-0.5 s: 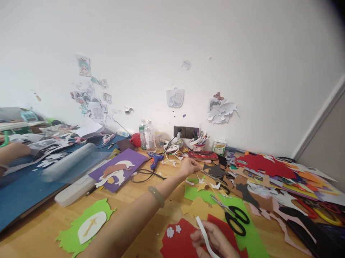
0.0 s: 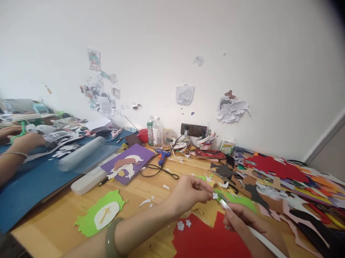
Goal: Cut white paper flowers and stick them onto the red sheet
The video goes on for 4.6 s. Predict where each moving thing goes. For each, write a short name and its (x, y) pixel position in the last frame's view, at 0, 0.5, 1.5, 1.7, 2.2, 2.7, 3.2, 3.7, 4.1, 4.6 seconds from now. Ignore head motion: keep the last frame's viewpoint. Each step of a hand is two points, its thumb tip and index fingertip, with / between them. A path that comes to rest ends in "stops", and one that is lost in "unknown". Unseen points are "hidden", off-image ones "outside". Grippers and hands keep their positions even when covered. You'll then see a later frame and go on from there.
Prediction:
white tape strip: (256, 234) (241, 229) (245, 233) (250, 239) (258, 246) (263, 254) outside outside (253, 234) (245, 236)
small white paper flower: (215, 196) (209, 200) (210, 202) (211, 205) (211, 204) (212, 206) (211, 209) (208, 206) (202, 202) (206, 217)
left hand: (216, 196)/(215, 195) (207, 203)/(210, 197) (206, 202)/(209, 196) (207, 204)/(210, 198) (208, 205)/(212, 198) (209, 208)/(213, 198) (206, 211)/(210, 214) (206, 204)/(207, 209) (206, 202)/(207, 202) (213, 222)/(199, 206)
right hand: (228, 210)/(224, 214) (216, 207)/(213, 217) (220, 211)/(215, 218) (216, 210)/(214, 220) (215, 211)/(215, 221) (218, 213)/(216, 225) (214, 212)/(209, 214) (214, 219)/(213, 215) (227, 208)/(226, 191) (219, 214)/(218, 201)

